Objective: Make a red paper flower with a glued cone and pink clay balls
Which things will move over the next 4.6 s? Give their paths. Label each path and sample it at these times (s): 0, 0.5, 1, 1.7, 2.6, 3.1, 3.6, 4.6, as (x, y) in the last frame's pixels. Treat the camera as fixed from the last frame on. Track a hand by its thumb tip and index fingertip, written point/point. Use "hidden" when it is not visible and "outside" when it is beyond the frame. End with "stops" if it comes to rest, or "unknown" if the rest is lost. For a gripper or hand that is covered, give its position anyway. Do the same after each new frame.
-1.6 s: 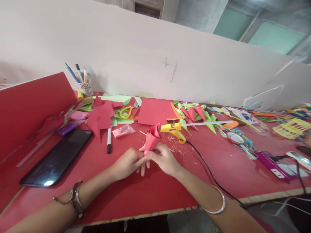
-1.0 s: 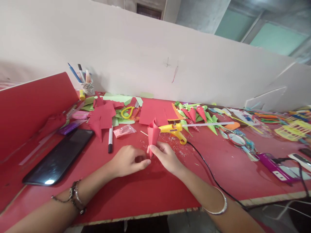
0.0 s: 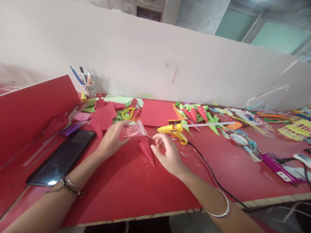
small clear plastic bag: (134, 130) (140, 138) (144, 145) (146, 146) (146, 148) stops
pink clay lump: (129, 132) (137, 141) (138, 148) (141, 147) (142, 150) stops
left hand: (133, 135)/(131, 123) (136, 143)/(138, 131) (142, 150)/(145, 139) (137, 138)/(142, 149) (139, 141)/(143, 156) (139, 138)/(140, 154) (137, 137)/(139, 154) (145, 148)/(150, 139)
right hand: (154, 146)/(153, 142) (153, 147)/(151, 137) (147, 158)/(140, 144) (148, 158)/(142, 140) (144, 165)/(140, 142) (144, 167)/(140, 141) (151, 155)/(143, 143) (148, 165)/(141, 145)

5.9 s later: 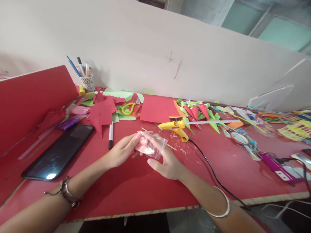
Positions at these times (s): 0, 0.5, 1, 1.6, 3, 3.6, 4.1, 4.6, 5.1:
pink clay lump: (145, 146) (143, 149) (144, 151) (144, 148) (148, 153) (150, 147) stops
left hand: (142, 136)/(145, 148) (138, 133)/(151, 132) (141, 137)/(153, 134) (140, 134)/(148, 140) (146, 150)/(139, 161) (141, 138)/(146, 146) (145, 141)/(144, 149) (144, 140)/(148, 131) (144, 137)/(145, 139)
right hand: (148, 160)/(143, 135) (148, 161)/(140, 141) (146, 166)/(139, 141) (148, 162)/(140, 140) (146, 167)/(137, 146) (153, 155)/(144, 140) (157, 148)/(144, 140) (155, 149)/(144, 138) (156, 147)/(146, 139)

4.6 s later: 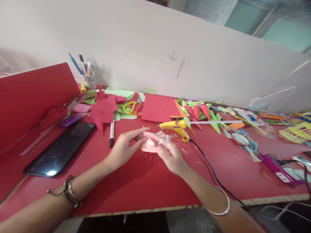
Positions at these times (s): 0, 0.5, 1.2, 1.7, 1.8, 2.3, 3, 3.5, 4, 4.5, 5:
small clear plastic bag: (155, 142) (155, 142) (154, 142) (153, 144) (154, 144) (152, 145) (149, 155) (153, 153) (157, 140) (152, 144) (150, 148)
pink clay lump: (150, 146) (150, 146) (148, 144) (147, 147) (147, 147) (145, 146) (143, 156) (145, 156) (149, 144) (145, 147) (148, 152)
left hand: (146, 139)/(149, 130) (145, 136)/(147, 137) (142, 135)/(144, 139) (141, 134)/(141, 139) (142, 133)/(143, 138) (143, 135)/(146, 148) (148, 143)/(158, 143) (146, 141)/(149, 151) (141, 133)/(141, 147) (142, 136)/(139, 153) (141, 135)/(134, 147)
right hand: (156, 148)/(145, 136) (157, 146)/(148, 138) (156, 148)/(144, 137) (153, 150)/(144, 139) (153, 150)/(144, 139) (150, 156)/(142, 137) (144, 168)/(142, 165) (149, 169)/(142, 164) (152, 154)/(144, 143) (148, 158)/(140, 146) (155, 160)/(148, 155)

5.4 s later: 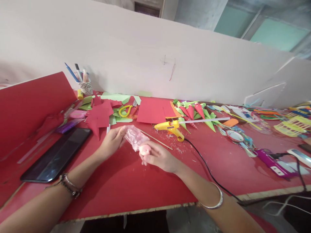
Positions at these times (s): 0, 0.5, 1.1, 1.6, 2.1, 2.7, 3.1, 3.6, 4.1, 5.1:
small clear plastic bag: (136, 137) (130, 117) (136, 127) (118, 115) (61, 111) (71, 109) stops
pink clay lump: (144, 150) (145, 153) (145, 152) (143, 151) (141, 149) (150, 133) (135, 140) (139, 147) (133, 145) (145, 147)
left hand: (125, 127)/(122, 140) (124, 126)/(127, 130) (129, 132)/(129, 139) (111, 121)/(112, 126) (95, 112)/(94, 107) (144, 141)/(152, 142) (136, 130)/(139, 140) (146, 145)/(147, 136) (136, 134)/(135, 151) (150, 152)/(149, 154)
right hand: (143, 160)/(146, 156) (142, 150)/(147, 158) (142, 152)/(149, 161) (139, 167)/(132, 167) (140, 159)/(136, 150) (147, 146)/(144, 130) (144, 153)/(144, 129) (147, 153)/(143, 131) (145, 157)/(141, 135) (143, 158)/(138, 134)

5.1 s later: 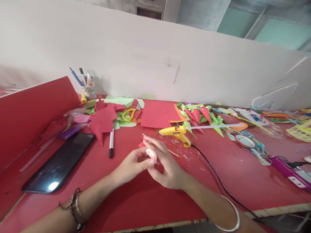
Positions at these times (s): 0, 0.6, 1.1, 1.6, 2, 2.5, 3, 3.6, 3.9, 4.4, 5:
pink clay lump: (152, 155) (151, 160) (147, 153) (150, 152) (148, 154) (149, 145) (148, 158) (147, 153) (144, 148) (138, 146) (138, 145)
left hand: (158, 161)/(156, 163) (158, 160)/(155, 166) (151, 154)/(148, 166) (150, 152)/(147, 167) (150, 152)/(149, 161) (147, 146)/(153, 141) (154, 153)/(148, 165) (153, 152)/(155, 141) (150, 146)/(153, 150) (149, 145)/(143, 152) (148, 145)/(143, 152)
right hand: (149, 168)/(144, 142) (154, 158)/(148, 159) (154, 156)/(149, 158) (153, 156)/(151, 154) (150, 162)/(148, 146) (153, 157)/(152, 137) (154, 155)/(156, 154) (152, 156)/(148, 153) (160, 149)/(157, 148) (155, 151)/(156, 149) (156, 150)/(152, 147)

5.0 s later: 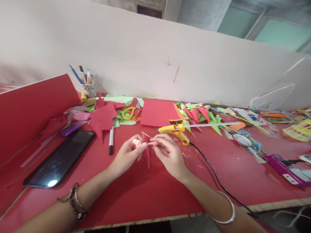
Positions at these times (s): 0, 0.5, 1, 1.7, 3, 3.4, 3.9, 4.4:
pink clay lump: (137, 142) (138, 143) (136, 142) (142, 147) hidden hidden hidden hidden
small pink clay ball: (154, 144) (154, 148) (155, 148) (154, 147) (155, 149) stops
left hand: (147, 142)/(142, 149) (144, 140)/(141, 152) (142, 138)/(147, 142) (147, 142)/(149, 148) (144, 139)/(146, 148) stops
right hand: (155, 146)/(151, 143) (155, 148)/(149, 144) (153, 149)/(154, 147) (153, 149)/(151, 150) (153, 148)/(154, 153) stops

